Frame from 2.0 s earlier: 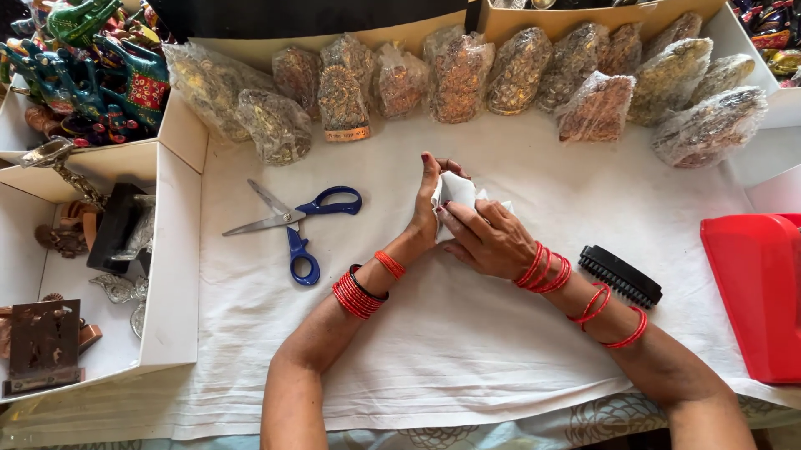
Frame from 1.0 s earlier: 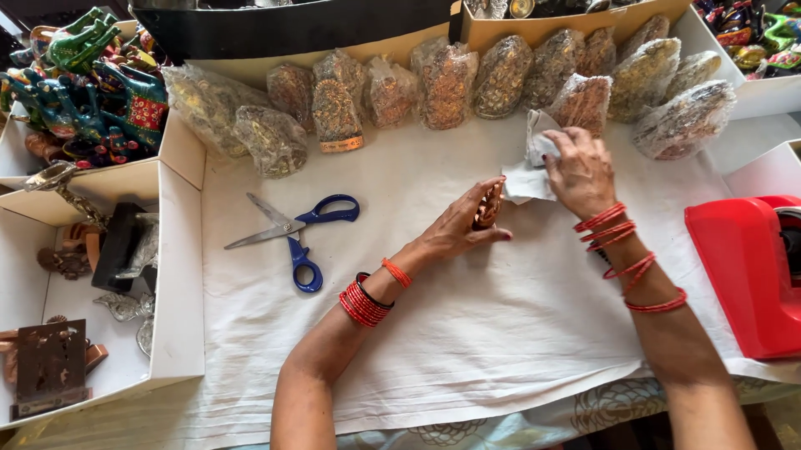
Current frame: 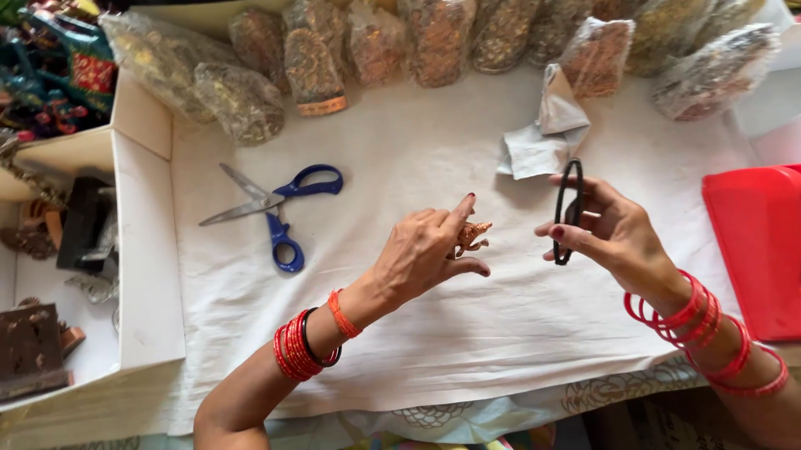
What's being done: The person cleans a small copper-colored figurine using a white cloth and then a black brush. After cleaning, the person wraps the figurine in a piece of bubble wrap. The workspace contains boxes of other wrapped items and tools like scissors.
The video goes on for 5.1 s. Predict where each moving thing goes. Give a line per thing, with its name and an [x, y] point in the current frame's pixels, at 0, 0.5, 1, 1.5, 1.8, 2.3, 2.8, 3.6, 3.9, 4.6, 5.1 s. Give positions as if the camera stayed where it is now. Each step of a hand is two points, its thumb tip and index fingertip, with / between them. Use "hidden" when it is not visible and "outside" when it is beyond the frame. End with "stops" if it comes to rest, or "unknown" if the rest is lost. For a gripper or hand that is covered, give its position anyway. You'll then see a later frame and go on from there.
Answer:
small copper figurine: [469, 238] [467, 229] [475, 225] [476, 236] [481, 248] [482, 254] [472, 239] [477, 247] [474, 240] [474, 240] [460, 225]
black brush: [568, 211] [529, 193] [535, 166] [499, 195] [481, 200] [491, 209] [493, 211] [491, 206] [506, 193] [539, 175] [496, 201]
left hand: [489, 277]/[471, 198] [476, 258]/[467, 207] [482, 251]/[470, 211] [476, 261]/[467, 209] [478, 272]/[473, 217] [470, 274]/[475, 242] [464, 257]/[475, 221] [463, 258]/[481, 227] [461, 253]/[477, 226] [463, 255]/[480, 227] [459, 237]/[468, 214]
right hand: [558, 230]/[553, 182] [535, 201]/[534, 189] [544, 199]/[542, 169] [529, 220]/[506, 191] [511, 224]/[496, 201] [520, 231]/[507, 209] [519, 229]/[509, 207] [518, 226]/[507, 206] [534, 206]/[522, 186] [554, 198]/[561, 176] [518, 220]/[522, 199]

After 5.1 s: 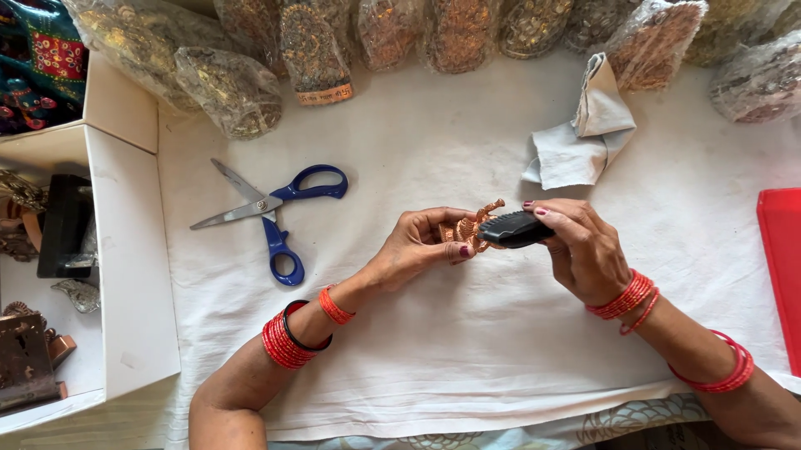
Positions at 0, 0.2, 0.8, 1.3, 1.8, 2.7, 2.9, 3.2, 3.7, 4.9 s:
small copper figurine: [471, 233] [472, 233] [469, 234] [468, 242] [464, 219] [439, 194] [439, 193] [438, 190] [443, 193] [458, 197]
black brush: [516, 229] [520, 224] [511, 224] [510, 247] [559, 188] [469, 180] [472, 187] [470, 195] [475, 184] [512, 189]
left hand: [469, 248]/[481, 219] [467, 250]/[479, 217] [464, 254]/[478, 219] [469, 261]/[484, 230] [467, 246]/[458, 214] [448, 211]/[438, 173] [449, 212]/[444, 174] [447, 206]/[436, 167] [452, 213]/[442, 176] [463, 217]/[449, 171]
right hand: [537, 231]/[543, 212] [538, 229]/[543, 202] [533, 236]/[529, 204] [529, 241]/[522, 219] [558, 210]/[567, 180] [468, 204]/[480, 151] [467, 211]/[480, 157] [468, 217]/[478, 167] [473, 213]/[487, 159] [527, 221]/[546, 185]

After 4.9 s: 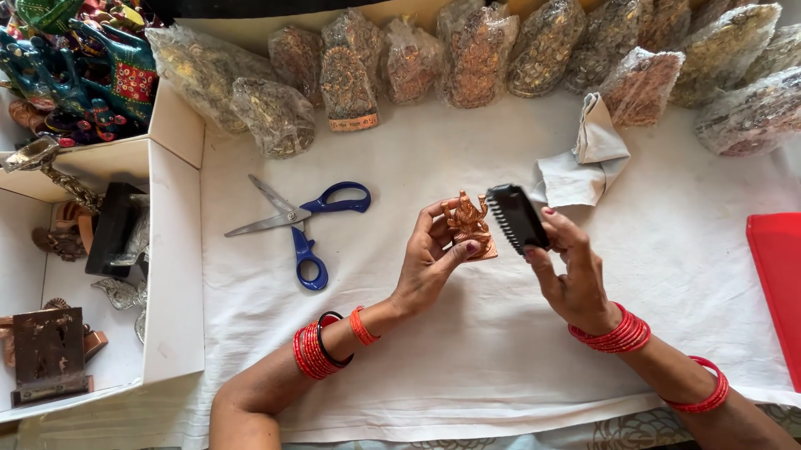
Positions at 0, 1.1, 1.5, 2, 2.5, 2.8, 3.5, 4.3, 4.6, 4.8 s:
small copper figurine: [468, 225] [468, 217] [473, 238] [472, 239] [466, 245] [458, 238] [453, 230] [448, 233] [446, 217] [460, 228]
black brush: [517, 219] [501, 227] [498, 224] [485, 232] [477, 236] [478, 245] [481, 248] [476, 247] [502, 253] [501, 241]
left hand: [473, 243]/[460, 202] [455, 231]/[468, 196] [456, 228]/[484, 213] [453, 224]/[486, 226] [452, 230]/[472, 249] [445, 216]/[483, 211] [441, 209]/[476, 200] [437, 210]/[469, 201] [429, 212]/[439, 191] [449, 214]/[465, 210]
right hand: [531, 248]/[548, 215] [519, 244]/[523, 216] [516, 252]/[518, 217] [502, 260]/[503, 223] [486, 266]/[495, 229] [484, 275]/[493, 244] [487, 279]/[494, 245] [486, 275]/[489, 242] [512, 276]/[522, 252] [509, 268]/[521, 238]

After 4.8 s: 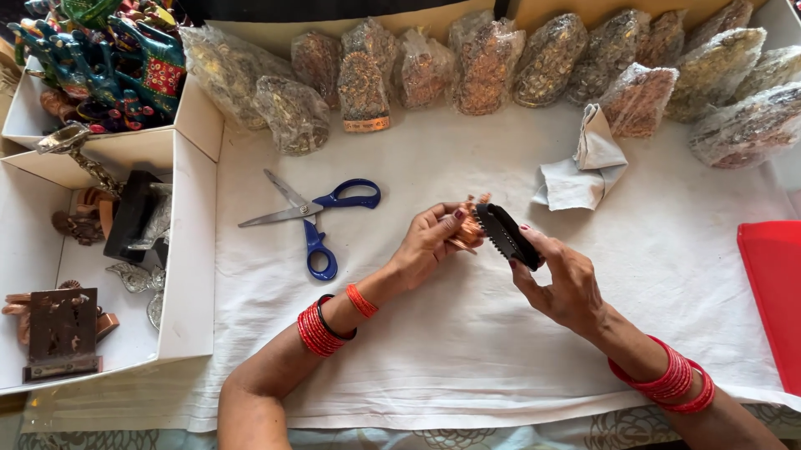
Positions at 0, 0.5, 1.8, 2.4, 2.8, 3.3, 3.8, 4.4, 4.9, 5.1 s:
small copper figurine: [467, 225] [477, 229] [474, 211] [474, 222] [468, 209] [475, 215] [485, 230] [493, 224] [492, 232] [471, 216]
black brush: [507, 235] [507, 236] [502, 234] [507, 228] [503, 233] [509, 227] [509, 218] [539, 201] [517, 218] [513, 224]
left hand: [457, 211]/[471, 209] [475, 247]/[488, 201] [471, 226]/[476, 202] [475, 238]/[480, 210] [463, 224]/[458, 189] [467, 225]/[468, 195] [480, 238]/[486, 215] [483, 255]/[485, 219] [484, 260]/[485, 226] [474, 239]/[470, 206]
right hand: [513, 262]/[526, 232] [511, 261]/[519, 227] [506, 263]/[514, 227] [511, 256]/[520, 223] [507, 263]/[516, 228] [510, 257]/[523, 219] [509, 248]/[529, 213] [538, 230]/[566, 193] [517, 246]/[528, 204] [516, 250]/[523, 211]

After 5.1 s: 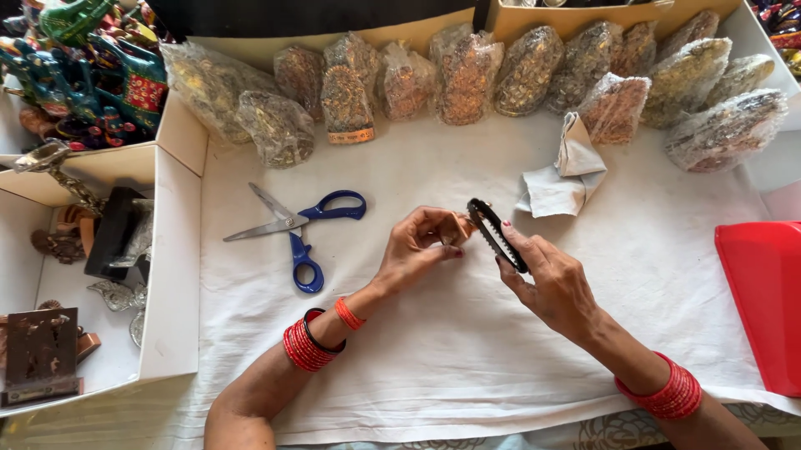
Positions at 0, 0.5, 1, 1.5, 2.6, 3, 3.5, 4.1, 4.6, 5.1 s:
small copper figurine: [456, 229] [455, 223] [457, 229] [466, 239] [458, 250] [467, 252] [475, 257] [455, 248] stops
black brush: [497, 235] [495, 236] [497, 234] [507, 223] [467, 236] [466, 228] [472, 220] [474, 232] stops
left hand: [459, 251]/[455, 218] [451, 241]/[449, 214] [458, 252]/[454, 221] [469, 261]/[450, 209] [468, 260]/[447, 214] [473, 266]/[452, 218] [473, 255]/[471, 216] [461, 255]/[469, 241] stops
right hand: [500, 261]/[506, 223] [502, 264]/[503, 225] [502, 260]/[504, 220] [522, 249]/[526, 209] [500, 254]/[487, 222] [505, 245]/[490, 212] [504, 243]/[497, 210] [492, 259]/[494, 229] [484, 253]/[487, 226] [486, 256]/[486, 229]

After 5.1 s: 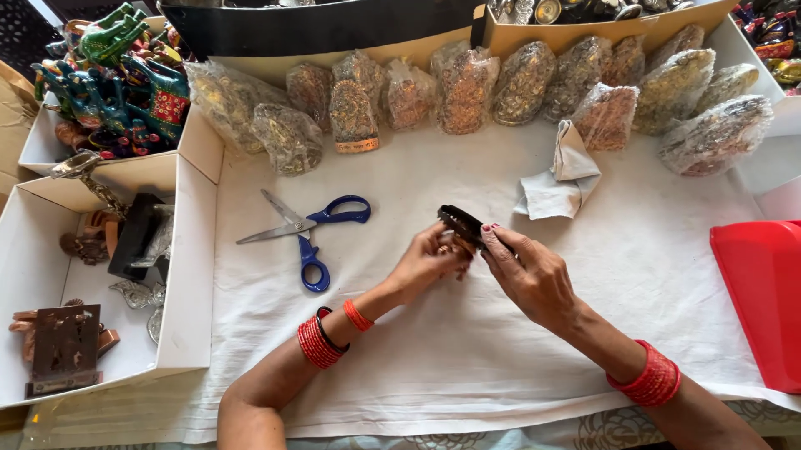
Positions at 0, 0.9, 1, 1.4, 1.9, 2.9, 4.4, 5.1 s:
small copper figurine: [458, 245] [464, 237] [471, 249] [458, 229] [452, 232] [462, 241] [457, 251] [446, 236]
black brush: [471, 229] [477, 225] [484, 220] [484, 227] [478, 233] [478, 229] [480, 237] [488, 237]
left hand: [465, 256]/[470, 238] [461, 242]/[467, 222] [473, 253]/[482, 232] [456, 236]/[461, 222] [448, 231]/[456, 222] [460, 244]/[469, 235] [457, 246]/[466, 233] [452, 239]/[457, 221]
right hand: [486, 255]/[485, 229] [494, 256]/[495, 230] [496, 250]/[495, 226] [492, 259]/[489, 231] [487, 264]/[482, 238] [486, 261]/[481, 237] [496, 260]/[495, 234] [507, 259]/[507, 241]

